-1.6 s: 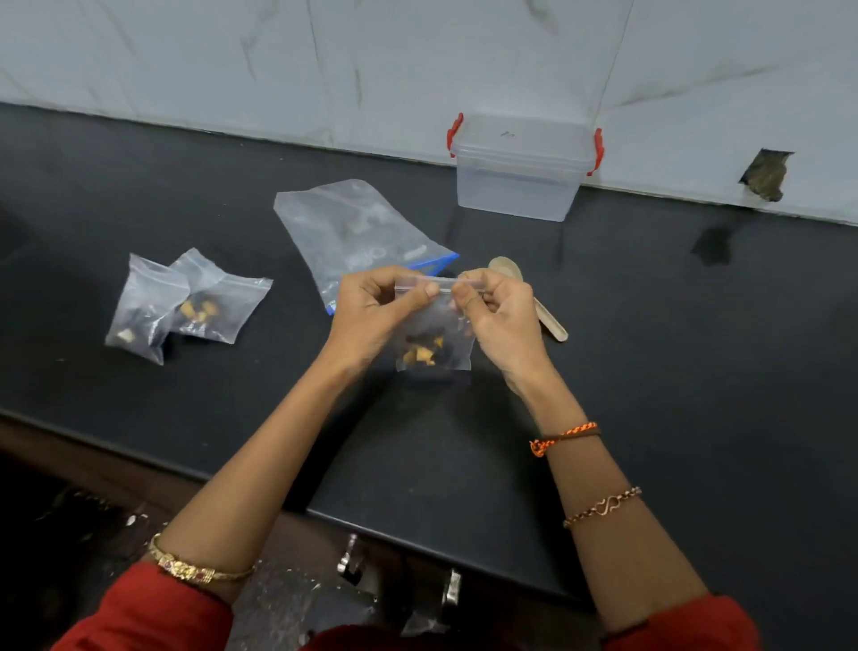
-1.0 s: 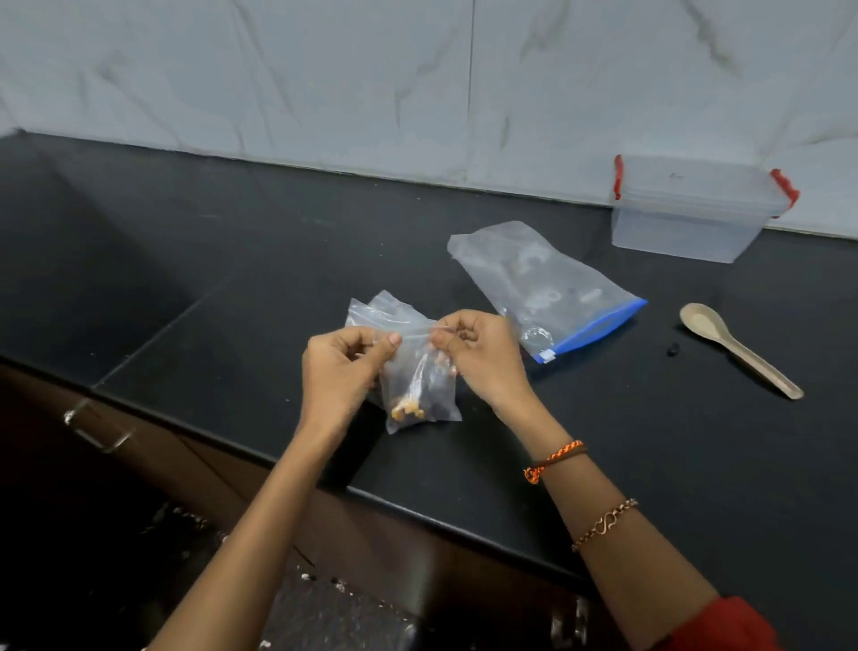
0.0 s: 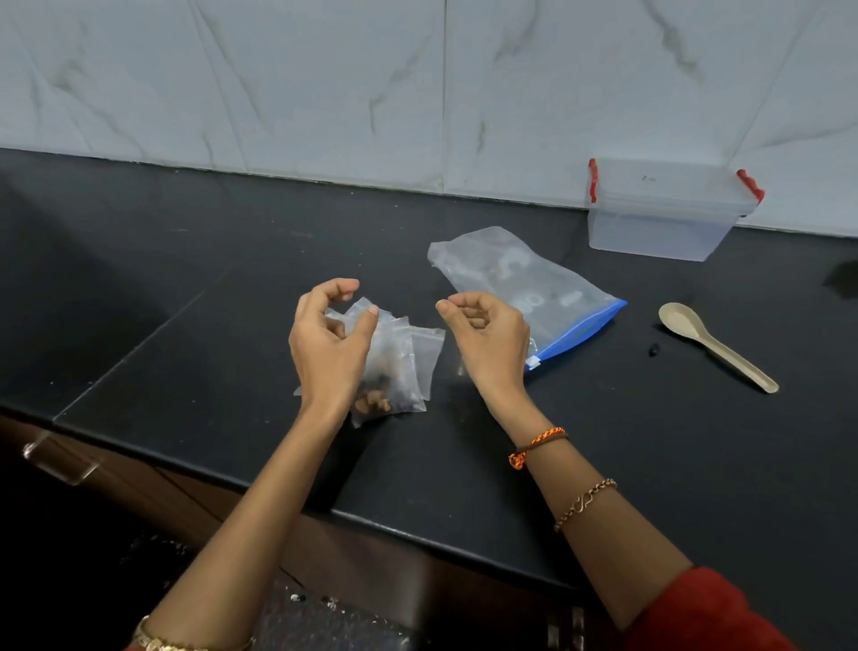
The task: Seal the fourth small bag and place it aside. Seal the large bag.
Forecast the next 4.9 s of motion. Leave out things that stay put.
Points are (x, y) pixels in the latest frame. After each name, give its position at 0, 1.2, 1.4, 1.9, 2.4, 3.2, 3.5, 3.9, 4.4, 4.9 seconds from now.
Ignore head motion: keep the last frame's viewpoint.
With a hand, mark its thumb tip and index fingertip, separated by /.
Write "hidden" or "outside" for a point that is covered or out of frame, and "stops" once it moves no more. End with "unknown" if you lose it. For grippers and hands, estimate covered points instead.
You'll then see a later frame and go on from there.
large clear bag with blue zipper: (527, 289) (530, 289) (541, 283) (555, 262) (643, 258) (704, 255) (720, 243) (725, 267) (699, 224) (749, 201)
left hand: (370, 306)/(358, 283) (524, 368)/(535, 333) (531, 359)/(547, 326) (611, 275)/(600, 243) (559, 211)/(557, 211) (616, 164)/(629, 203) (625, 145)/(633, 194) (657, 151)/(668, 176) (624, 117)/(631, 144) (650, 192)/(667, 209)
right hand: (440, 297)/(448, 301) (633, 348)/(621, 325) (622, 352)/(609, 319) (648, 286)/(627, 273) (771, 210)/(773, 205) outside outside outside (855, 208)/(819, 232) outside

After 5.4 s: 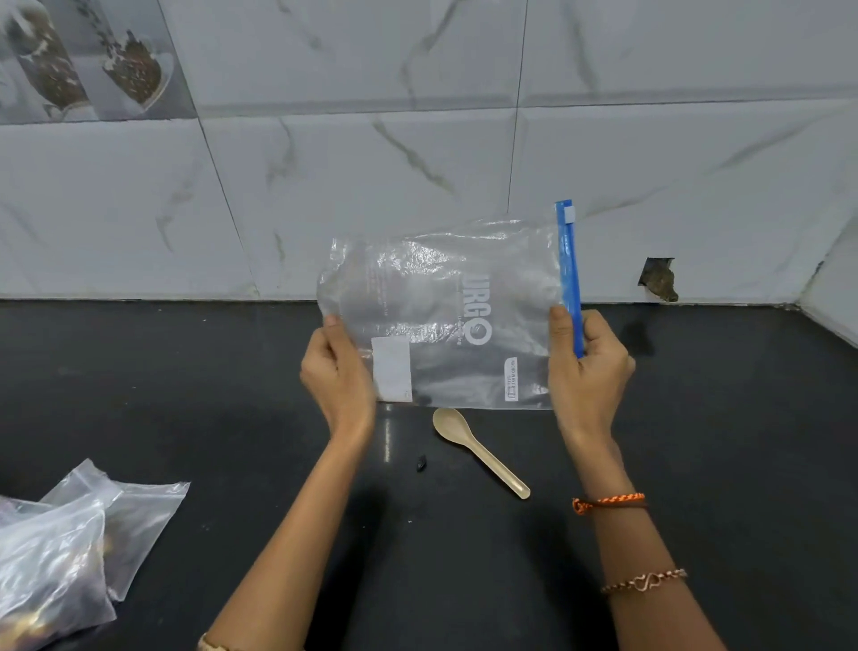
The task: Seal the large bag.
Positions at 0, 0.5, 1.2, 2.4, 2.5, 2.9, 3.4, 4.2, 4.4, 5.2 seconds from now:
large clear bag with blue zipper: (449, 315) (441, 310) (451, 276) (435, 316) (431, 313) (470, 312) (500, 332) (671, 468) (749, 507) (763, 524)
left hand: (328, 312)/(349, 356) (306, 310)/(329, 350) (328, 239)/(307, 214) (328, 171)/(341, 183) (323, 171)/(333, 173) (333, 210)/(356, 217) (422, 307)/(439, 278) (594, 401)/(590, 399) (672, 445)/(675, 439) (681, 588)/(707, 613)
right hand: (552, 304)/(555, 344) (567, 307)/(549, 344) (524, 173)/(507, 184) (583, 230)/(567, 238) (587, 219)/(575, 217) (537, 314)/(532, 315) (577, 340)/(579, 307) (806, 437)/(799, 430) outside outside

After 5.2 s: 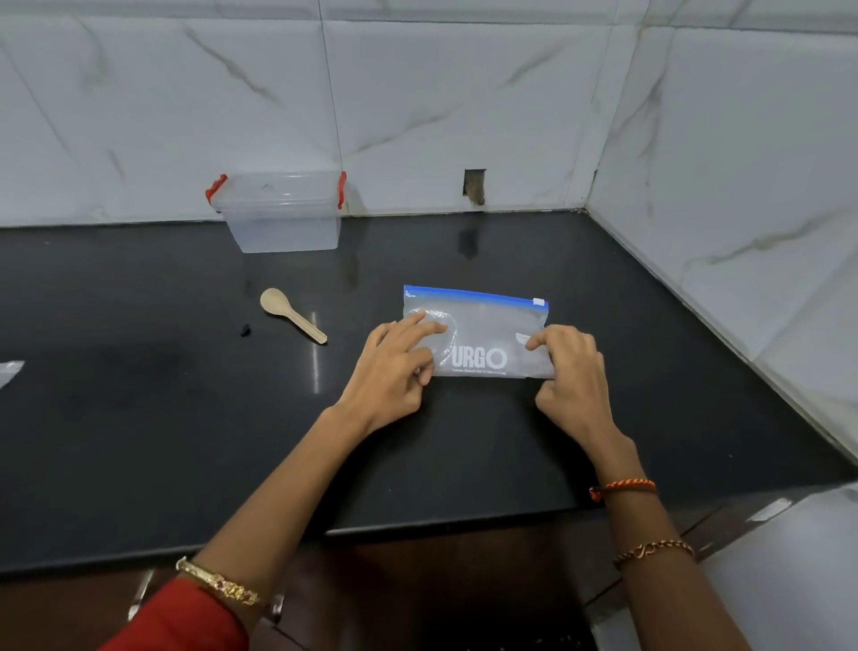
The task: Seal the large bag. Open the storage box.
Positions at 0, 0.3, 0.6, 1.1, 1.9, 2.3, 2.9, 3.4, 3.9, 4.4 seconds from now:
clear storage box with red latches: (282, 220) (282, 220) (282, 220) (288, 220) (258, 198) (233, 322) (174, 404) (184, 398) (154, 409) (149, 413)
clear plastic box lid: (279, 189) (279, 189) (279, 189) (275, 185) (243, 157) (215, 278) (155, 357) (171, 351) (142, 359) (123, 369)
left hand: (410, 374)/(419, 383) (368, 351)/(385, 355) (250, 285)/(260, 261) (212, 193)/(203, 199) (159, 140)/(165, 148) (88, 253)/(101, 271) outside/(2, 386) (10, 354)/(42, 348) outside/(11, 384) outside/(11, 393)
right hand: (562, 386)/(531, 348) (496, 350)/(461, 318) (342, 250)/(335, 230) (317, 175)/(331, 182) (310, 154)/(303, 159) (310, 258)/(315, 253) (279, 319)/(280, 329) (315, 342)/(284, 355) (245, 310)/(263, 290) (14, 442)/(26, 421)

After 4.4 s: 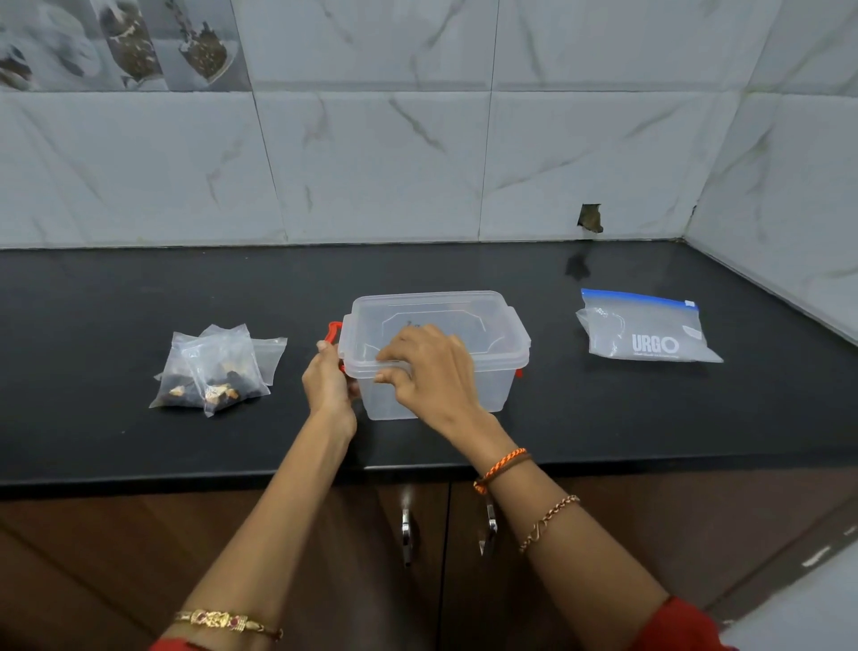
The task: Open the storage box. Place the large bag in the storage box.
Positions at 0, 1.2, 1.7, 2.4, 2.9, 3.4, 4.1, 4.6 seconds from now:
large clear bag with blue zipper: (646, 328) (646, 328) (646, 328) (646, 328) (646, 328) (640, 319) (648, 210) (454, 250)
clear plastic box lid: (434, 330) (597, 304) (595, 346) (592, 389) stops
left hand: (323, 338)/(351, 346) (348, 332)/(327, 324) (350, 334)/(345, 309) (363, 323)/(365, 305) (586, 305)/(589, 290) (592, 340)/(583, 320) (590, 207)/(566, 161) (388, 204)/(391, 198)
right hand: (375, 374)/(381, 361) (654, 290)/(641, 280) unknown

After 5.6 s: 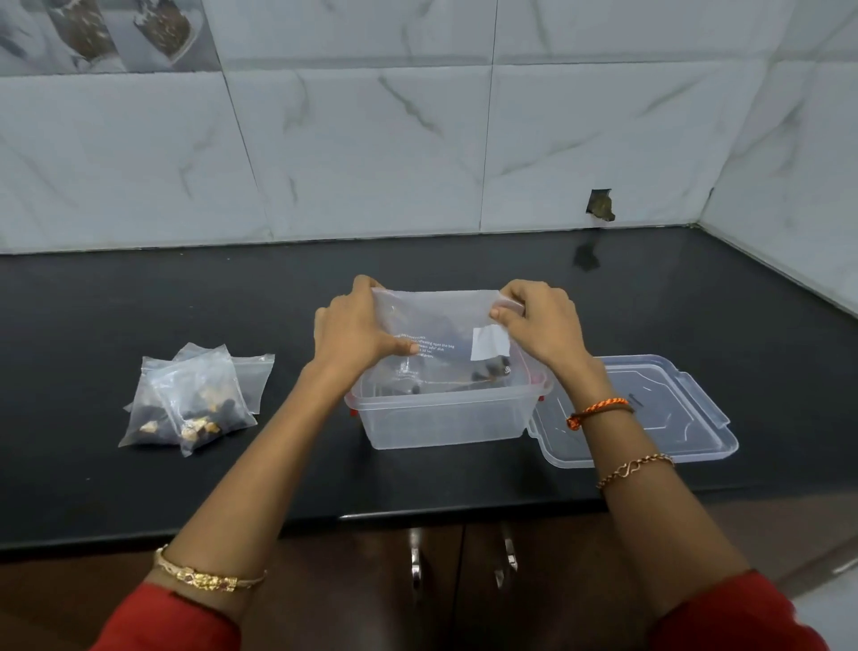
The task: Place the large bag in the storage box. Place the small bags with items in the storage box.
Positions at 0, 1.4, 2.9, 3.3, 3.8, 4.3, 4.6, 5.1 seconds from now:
small clear bag of dried fruit and nuts: (204, 399) (204, 399) (234, 336) (447, 288) (479, 355) (470, 378) (468, 388) (468, 388)
small clear bag of dried fruit and nuts: (150, 405) (150, 405) (169, 326) (367, 294) (401, 361) (398, 383) (398, 395) (398, 395)
left hand: (424, 342)/(380, 293) (356, 321)/(314, 286) (152, 268)/(180, 271) (343, 228)/(356, 233) (394, 323)/(397, 328) (370, 328)/(377, 329) (364, 323)/(357, 314) (174, 363)/(161, 348)
right hand: (493, 305)/(500, 307) (423, 313)/(414, 317) (242, 297)/(227, 290) (472, 247)/(458, 242) (503, 323)/(487, 317) (508, 339)/(501, 329) (464, 322)/(464, 298) (253, 368)/(262, 356)

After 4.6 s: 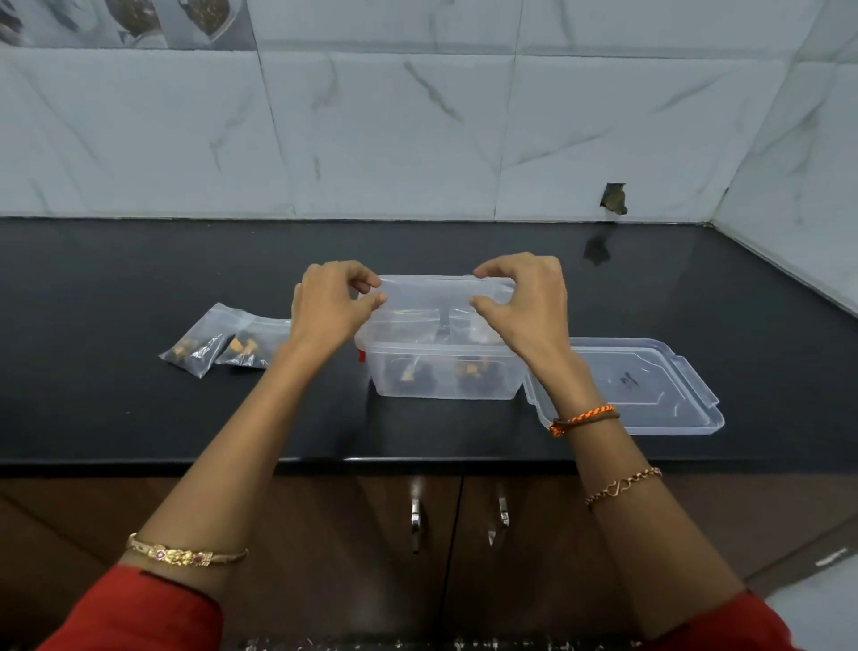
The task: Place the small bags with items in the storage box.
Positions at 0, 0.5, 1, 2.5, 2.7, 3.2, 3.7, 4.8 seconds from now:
small clear bag of dried fruit and nuts: (202, 341) (210, 341) (225, 349) (425, 296) (418, 318) (414, 335) (417, 347) (416, 345)
small clear bag of dried fruit and nuts: (255, 344) (257, 343) (279, 350) (489, 298) (482, 320) (474, 339) (472, 348) (477, 349)
left hand: (382, 287)/(375, 279) (206, 316)/(195, 303) (224, 307)/(218, 312) (419, 256)/(416, 247) (419, 280)/(419, 274) (401, 306)/(413, 299) (409, 307)/(421, 316) (417, 293)/(411, 277)
right hand: (474, 291)/(475, 269) (277, 325)/(285, 316) (279, 322)/(299, 315) (506, 260)/(498, 259) (501, 279)/(493, 277) (480, 307)/(478, 305) (486, 319)/(483, 314) (490, 298)/(501, 294)

